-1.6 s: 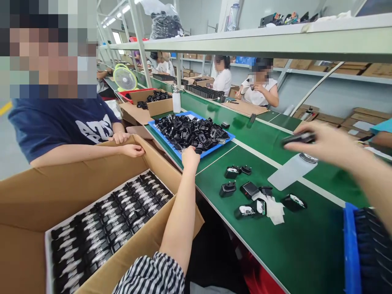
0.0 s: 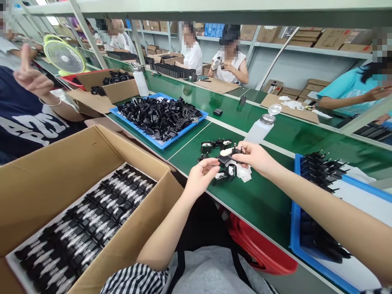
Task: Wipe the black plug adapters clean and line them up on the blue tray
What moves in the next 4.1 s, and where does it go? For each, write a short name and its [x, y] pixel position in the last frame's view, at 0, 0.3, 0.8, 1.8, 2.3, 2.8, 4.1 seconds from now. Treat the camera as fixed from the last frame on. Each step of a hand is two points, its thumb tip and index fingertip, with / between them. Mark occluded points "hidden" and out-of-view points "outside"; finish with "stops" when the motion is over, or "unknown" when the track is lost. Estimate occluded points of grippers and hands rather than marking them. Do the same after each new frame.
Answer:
black plug adapter: [225, 159] [226, 153] [221, 172] hidden hidden hidden [206, 167]
left hand: [222, 168]/[221, 160] [230, 164]/[228, 153] [217, 177]/[218, 164] unknown
right hand: [230, 156]/[241, 152] [227, 158]/[230, 148] [224, 173]/[223, 169] unknown

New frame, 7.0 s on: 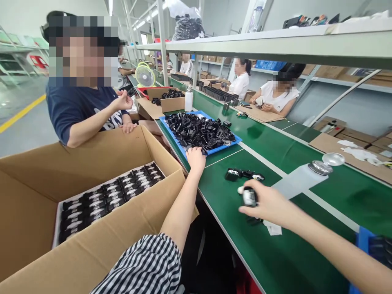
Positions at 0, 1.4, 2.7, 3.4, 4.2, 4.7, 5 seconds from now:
black plug adapter: [249, 197] hidden [231, 186] [231, 189] [233, 189] [226, 190] [228, 192]
left hand: [204, 153]/[202, 147] [236, 203]/[229, 185] [227, 189]/[230, 182] [230, 194]/[230, 183] [225, 196]/[225, 185] [220, 195]/[220, 187] [219, 193]/[220, 189]
right hand: [246, 206]/[249, 191] [234, 180]/[234, 177] [234, 185]/[233, 182] [234, 191]/[227, 182] [233, 195]/[231, 188] [225, 198]/[230, 191] [225, 198]/[227, 193]

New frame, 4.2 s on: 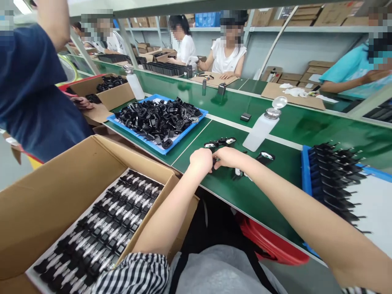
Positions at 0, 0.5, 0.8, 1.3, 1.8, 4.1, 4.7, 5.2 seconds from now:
black plug adapter: [214, 162] [208, 166] [210, 167] [209, 165] [212, 168] [343, 143] hidden hidden
right hand: [215, 167]/[212, 162] [210, 173]/[211, 165] [209, 172]/[210, 168] [210, 171]/[210, 163] [211, 171]/[211, 166] [339, 143]/[357, 139] unknown

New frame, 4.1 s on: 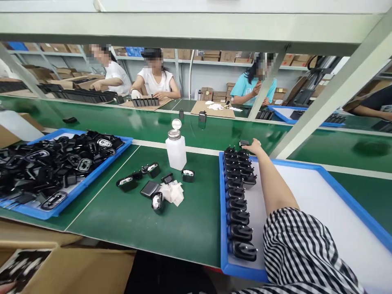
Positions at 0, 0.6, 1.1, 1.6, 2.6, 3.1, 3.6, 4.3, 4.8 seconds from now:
black plug adapter: hidden hidden [137, 200] [99, 206] [91, 212] [101, 205] [98, 207] [97, 204] [100, 201]

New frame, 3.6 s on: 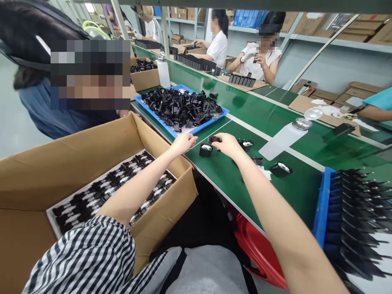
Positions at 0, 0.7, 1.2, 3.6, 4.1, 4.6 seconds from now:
black plug adapter: [206, 150] [206, 148] [207, 147] [209, 157] [210, 161] outside
left hand: [195, 138]/[195, 142] [204, 151]/[205, 144] [202, 152]/[202, 147] [203, 166]/[201, 159] [207, 163]/[209, 156] [208, 157]/[205, 156]
right hand: [213, 144]/[211, 139] [206, 151]/[207, 144] [207, 152]/[210, 149] [208, 157]/[209, 158] [209, 170]/[213, 164] outside

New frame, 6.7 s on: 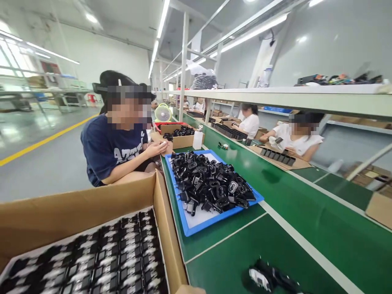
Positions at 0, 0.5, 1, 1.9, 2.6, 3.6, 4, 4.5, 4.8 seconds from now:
black plug adapter: hidden hidden [277, 246] [204, 254] [192, 246] outside outside outside outside
black adapter cap: hidden hidden hidden hidden hidden hidden hidden [195, 205] [213, 227]
left hand: [191, 152]/[198, 165] outside outside [201, 269]/[203, 249] [196, 257]/[191, 244] outside/[224, 284] outside/[220, 293] outside/[223, 285] outside/[222, 286]

